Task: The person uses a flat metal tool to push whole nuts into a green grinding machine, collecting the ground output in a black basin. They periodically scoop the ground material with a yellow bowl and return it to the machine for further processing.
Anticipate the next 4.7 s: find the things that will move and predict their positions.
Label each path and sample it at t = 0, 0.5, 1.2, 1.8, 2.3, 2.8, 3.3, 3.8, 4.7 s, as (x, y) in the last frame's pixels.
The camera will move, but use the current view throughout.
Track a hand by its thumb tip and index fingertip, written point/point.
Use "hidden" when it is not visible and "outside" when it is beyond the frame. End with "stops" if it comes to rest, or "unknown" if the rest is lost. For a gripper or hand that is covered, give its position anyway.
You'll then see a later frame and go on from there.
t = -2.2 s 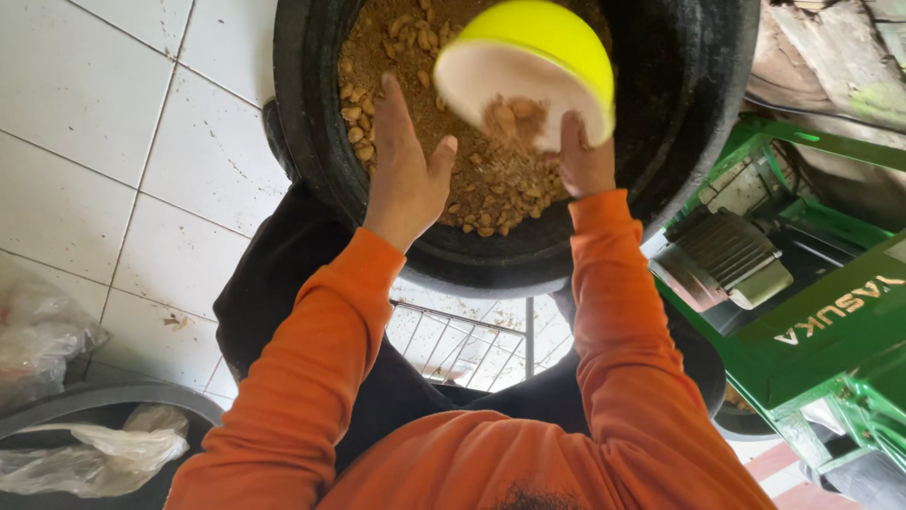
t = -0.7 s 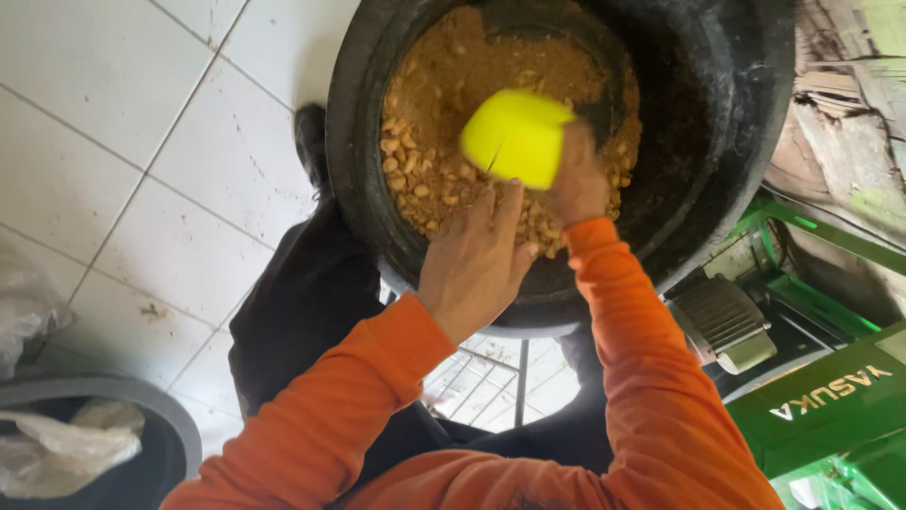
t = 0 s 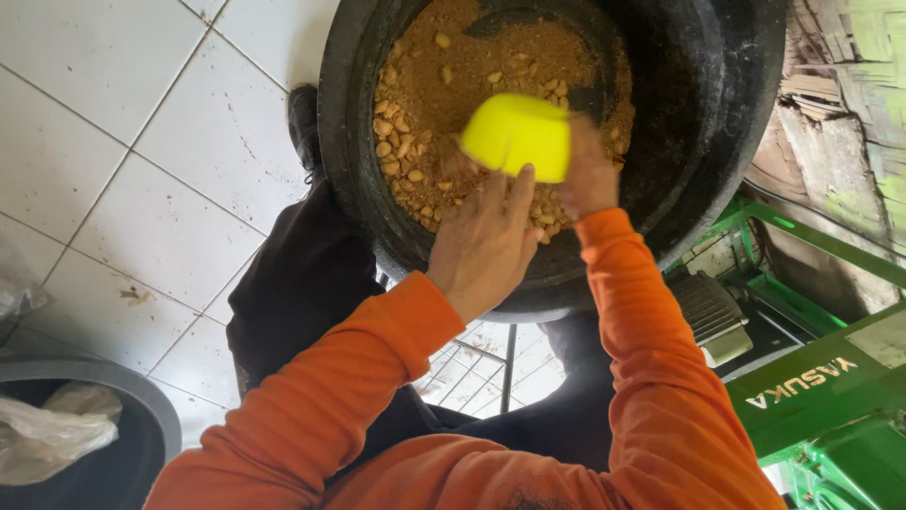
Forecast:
cracked yellow plastic bowl: (517, 136) (512, 127) (595, 173) (643, 173) (595, 165) (523, 108) (513, 45) (631, 48) (630, 140)
left hand: (536, 234)/(525, 166) (537, 258)/(538, 194) (534, 225)/(532, 165) (530, 171)/(524, 109) (525, 159)/(514, 99) (535, 196)/(542, 136) (536, 185)/(547, 123) (547, 209)/(566, 156) (521, 219)/(547, 168)
right hand: (562, 155)/(559, 108) (529, 172)/(555, 130) (583, 219)/(626, 193) (632, 210)/(680, 188) (587, 197)/(622, 175) (535, 142)/(558, 92) (536, 93)/(538, 32) (647, 116)/(678, 51) (611, 187)/(670, 159)

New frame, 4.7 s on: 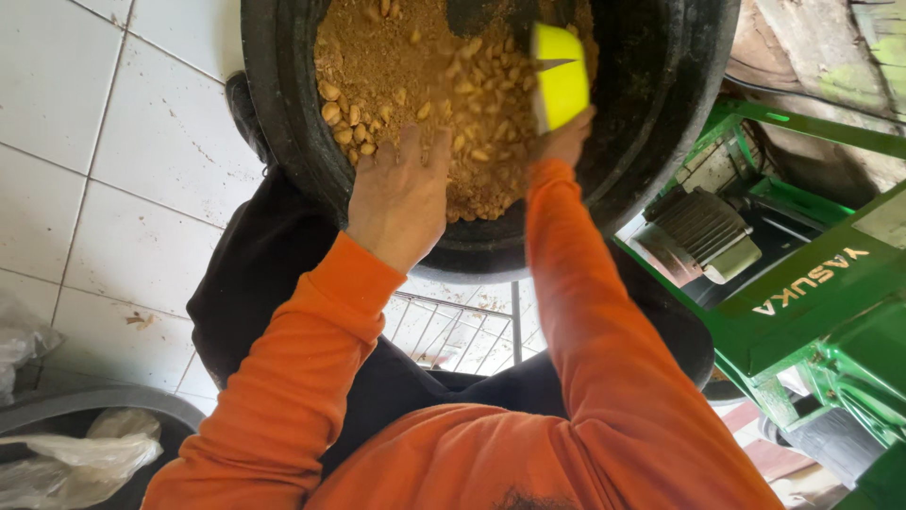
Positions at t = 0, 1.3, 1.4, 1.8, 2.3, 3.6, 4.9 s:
cracked yellow plastic bowl: (561, 76) (493, 212) (497, 240) (486, 295) (462, 161) (372, 154) (372, 154)
left hand: (425, 185)/(438, 128) (387, 200)/(422, 143) (385, 276)/(424, 192) (393, 323)/(440, 262) (207, 190)/(190, 131) (260, 191)/(343, 143) (283, 183)/(293, 131)
right hand: (553, 130)/(607, 88) (531, 271)/(514, 267) (543, 299)/(521, 290) (562, 339)/(530, 350) (496, 190)/(524, 155) (353, 245)/(331, 184) (458, 391)/(490, 352)

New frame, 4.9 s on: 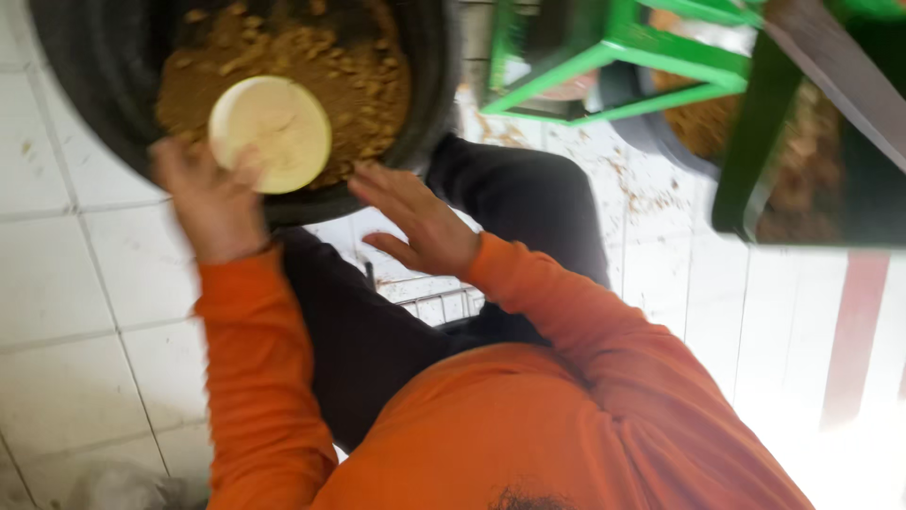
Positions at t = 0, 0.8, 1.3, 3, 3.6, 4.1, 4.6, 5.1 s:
cracked yellow plastic bowl: (270, 133) (270, 133) (270, 133) (302, 96) (358, 46) stops
long flat metal tool: (842, 78) (842, 78) (842, 78) (842, 78) outside outside (843, 103) (843, 103)
left hand: (163, 152)/(184, 135) (387, 126)/(361, 92) (365, 126)/(336, 98) (360, 128)/(330, 84) (820, 28)/outside outside outside outside
right hand: (363, 240)/(351, 180) (364, 36)/(363, 32) outside (872, 133)/outside outside outside outside outside

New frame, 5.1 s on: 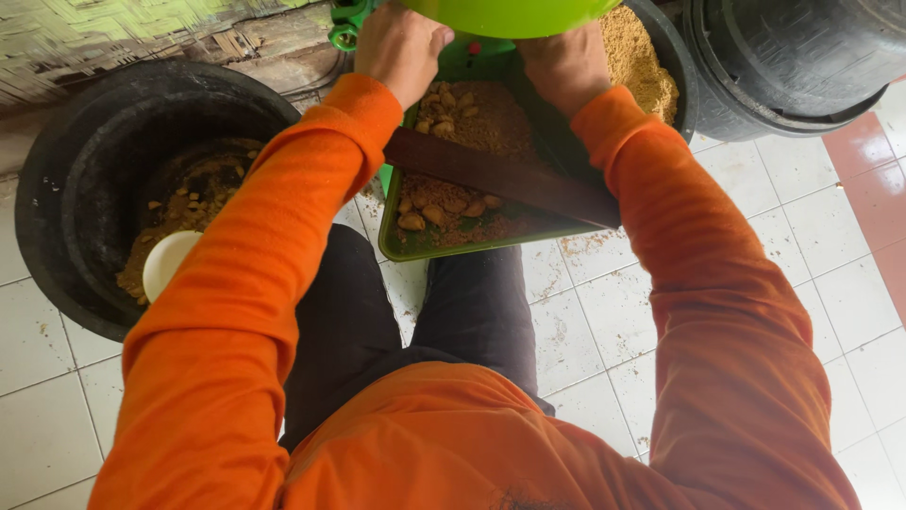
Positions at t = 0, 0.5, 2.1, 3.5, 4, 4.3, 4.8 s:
long flat metal tool: (498, 178) (498, 178) (498, 178) (498, 178) (488, 163) (542, 156) (588, 167)
left hand: (443, 27)/(438, 38) (457, 34)/(451, 44) (457, 25)/(459, 28) unknown
right hand: (531, 32)/(517, 23) (516, 53)/(516, 56) (515, 57)/(520, 47) (485, 56)/(489, 54) (540, 185)/(545, 149) (633, 233)/(651, 172) (631, 217)/(645, 193)

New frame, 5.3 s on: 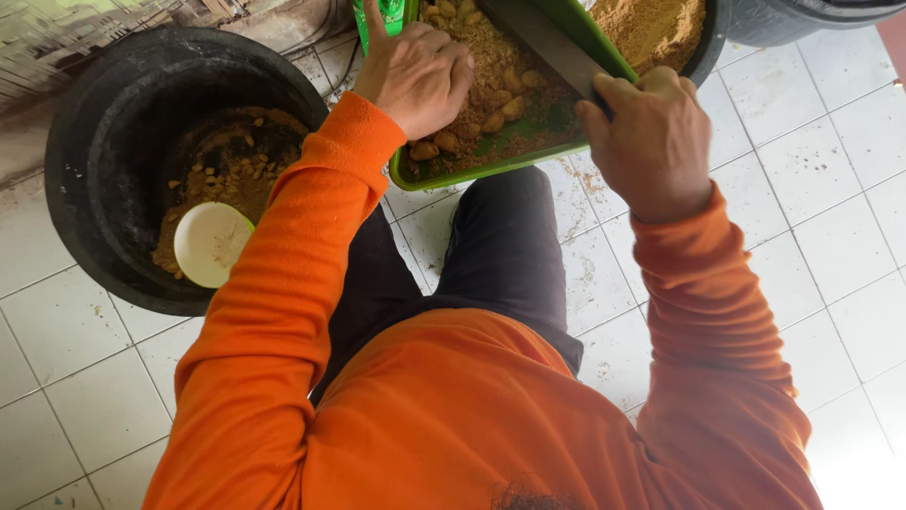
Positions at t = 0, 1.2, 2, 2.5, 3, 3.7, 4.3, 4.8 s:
long flat metal tool: (552, 47) (649, 57) (579, 48) (536, 26) (555, 29) (561, 37) (538, 26) (538, 17)
left hand: (461, 57)/(447, 69) (438, 33)/(430, 31) (416, 70)/(406, 93) (432, 78)/(438, 56) (465, 57)/(432, 56) (472, 59)/(438, 70) (467, 62)/(457, 48) (462, 61)/(460, 43)
right hand: (585, 111)/(601, 81) (691, 129)/(704, 100) (604, 126)/(624, 87) (551, 89)/(564, 68) (573, 89)/(586, 72) (597, 113)/(606, 77) (572, 107)/(579, 79) (554, 82)/(568, 58)

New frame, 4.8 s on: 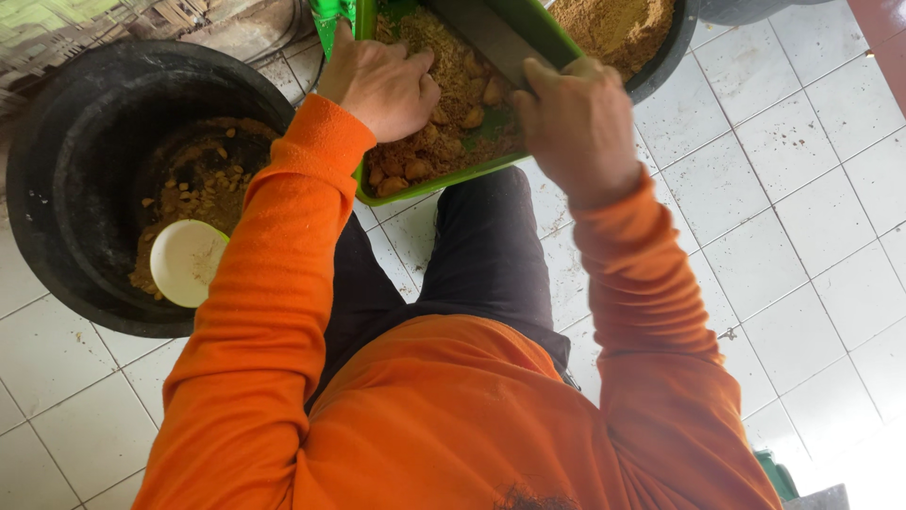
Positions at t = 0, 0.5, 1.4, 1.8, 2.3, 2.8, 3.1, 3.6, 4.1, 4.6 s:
long flat metal tool: (490, 34) (623, 136) (544, 67) (516, 47) (497, 34) (522, 47) (625, 111) (578, 91) (502, 40) (504, 44)
left hand: (424, 74)/(422, 54) (440, 47)/(447, 8) (432, 70)/(402, 68) (434, 72)/(400, 84) (436, 73)/(400, 90) (435, 74)/(401, 88) (435, 75)/(402, 86) (434, 70)/(399, 109) (435, 74)/(404, 85) (436, 79)/(404, 83)
right hand: (517, 93)/(529, 67) (698, 192)/(709, 151) (597, 132)/(607, 101) (561, 109)/(566, 96) (523, 98)/(531, 73) (560, 105)/(569, 87) (715, 187)/(730, 157) (639, 151)/(651, 129) (533, 101)/(545, 91) (528, 99)/(536, 63)

